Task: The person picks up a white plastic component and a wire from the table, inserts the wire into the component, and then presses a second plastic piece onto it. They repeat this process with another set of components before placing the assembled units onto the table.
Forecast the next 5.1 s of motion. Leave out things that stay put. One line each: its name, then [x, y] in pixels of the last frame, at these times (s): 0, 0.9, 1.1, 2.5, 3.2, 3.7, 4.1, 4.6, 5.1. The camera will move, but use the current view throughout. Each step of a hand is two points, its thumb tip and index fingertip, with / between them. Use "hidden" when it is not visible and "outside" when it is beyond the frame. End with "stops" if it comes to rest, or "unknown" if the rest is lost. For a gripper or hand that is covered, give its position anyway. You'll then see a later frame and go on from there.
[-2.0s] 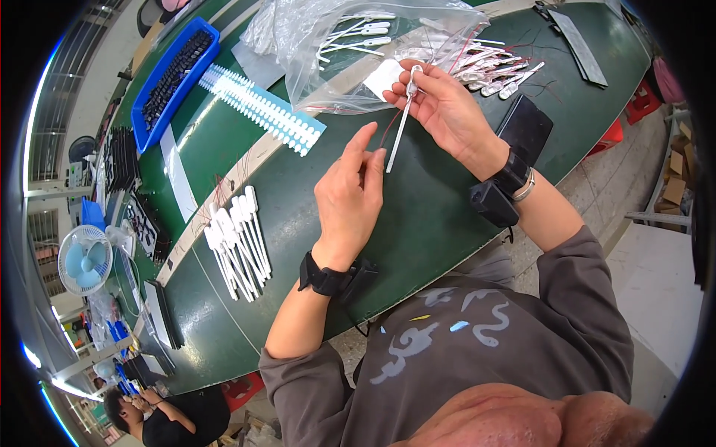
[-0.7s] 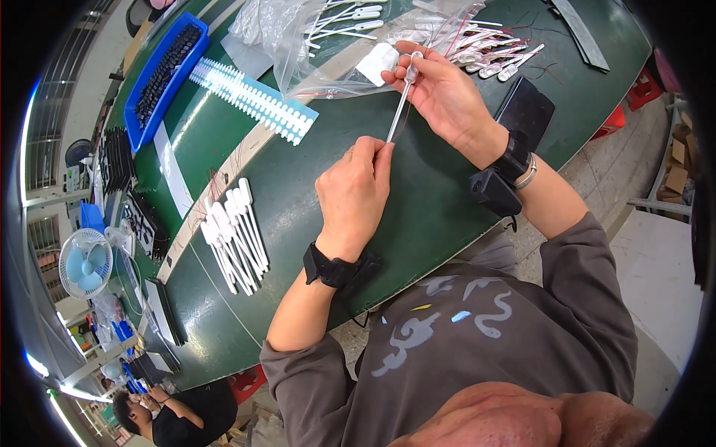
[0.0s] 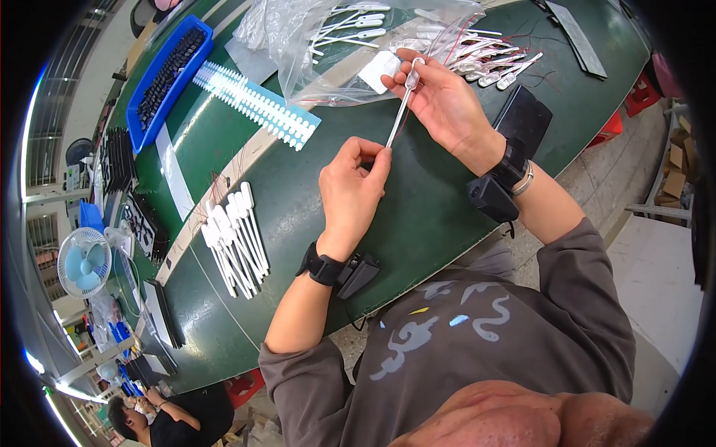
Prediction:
white plastic stem with wires: [404, 101] [388, 88] [389, 87] [388, 91] [380, 89] [384, 89] [382, 90] stops
left hand: [386, 152]/[381, 157] [368, 144]/[360, 142] [366, 142]/[362, 137] [366, 143]/[357, 139] [354, 138]/[355, 137] [357, 138]/[358, 138] [357, 137]/[359, 137] [361, 141]/[364, 137] [357, 137]/[366, 134]
right hand: [418, 61]/[397, 57] [379, 93]/[359, 92] [382, 88]/[362, 90] [385, 89]/[363, 92] [375, 103]/[355, 98] [369, 107]/[353, 104] [383, 82]/[364, 88] [383, 82]/[370, 93] [384, 82]/[371, 91]

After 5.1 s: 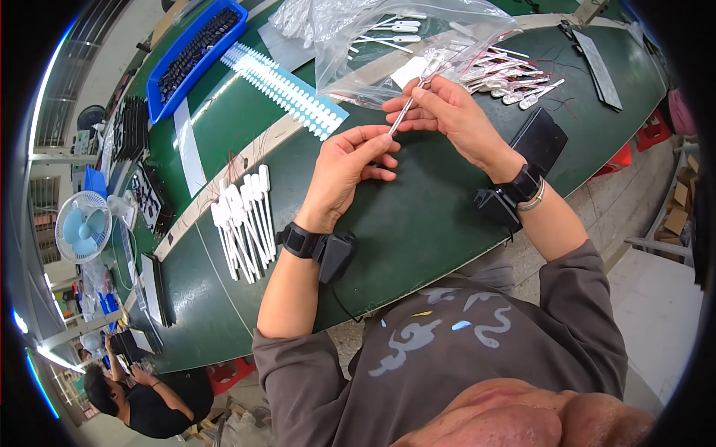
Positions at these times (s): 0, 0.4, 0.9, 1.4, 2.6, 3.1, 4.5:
white plastic stem with wires: [412, 98] [411, 99] [405, 106] [398, 107] [389, 124] [388, 127] [394, 130]
left hand: [384, 135]/[391, 134] [383, 134]/[392, 133] [392, 136]/[398, 137] [386, 134]/[394, 138] [389, 132]/[393, 125] [388, 130]/[397, 129] [399, 140]/[397, 120]
right hand: [417, 86]/[402, 93] [415, 88]/[400, 93] [404, 103]/[392, 107] [406, 95]/[388, 104] [399, 109]/[383, 119] [410, 92]/[392, 95] [413, 90]/[394, 87]

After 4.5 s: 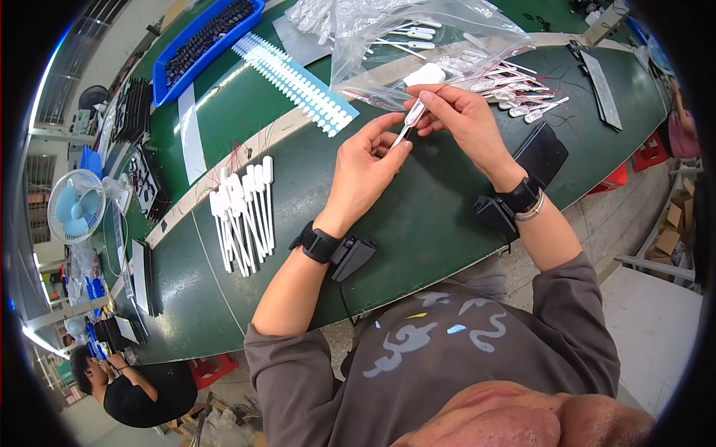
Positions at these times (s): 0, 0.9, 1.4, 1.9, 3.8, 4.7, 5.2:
white plastic stem with wires: [403, 132] [402, 129] [397, 124] [400, 123] [400, 113] [399, 119] [399, 122]
left hand: [407, 142]/[406, 123] [398, 143]/[395, 133] [390, 135]/[385, 132] [375, 123]/[370, 113] [356, 127]/[352, 124] [398, 129]/[389, 116] [388, 129]/[389, 115]
right hand: [426, 95]/[406, 91] [429, 92]/[413, 86] [431, 90]/[416, 85] [432, 87]/[417, 82] [441, 80]/[426, 74] [432, 88]/[417, 81] [430, 90]/[414, 84]

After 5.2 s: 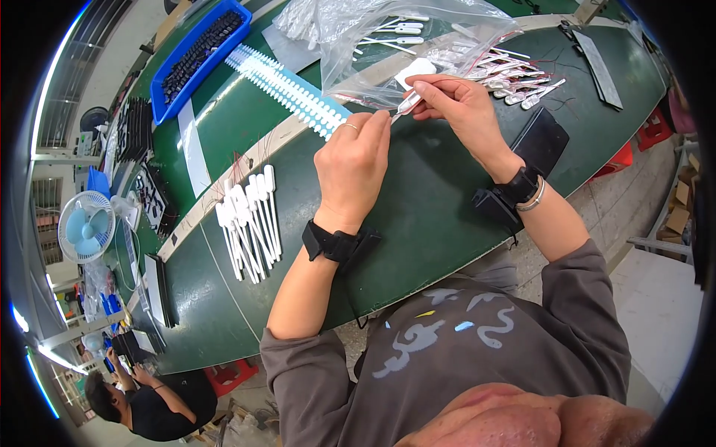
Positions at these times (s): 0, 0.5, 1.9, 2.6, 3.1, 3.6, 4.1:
white plastic stem with wires: [393, 121] [398, 118] [380, 139] stops
left hand: [382, 128]/[382, 115] [382, 143]/[391, 119] [387, 138]/[396, 140] [385, 135]/[389, 137] [388, 140]/[386, 142] [389, 134]/[391, 138] [384, 136]/[391, 146]

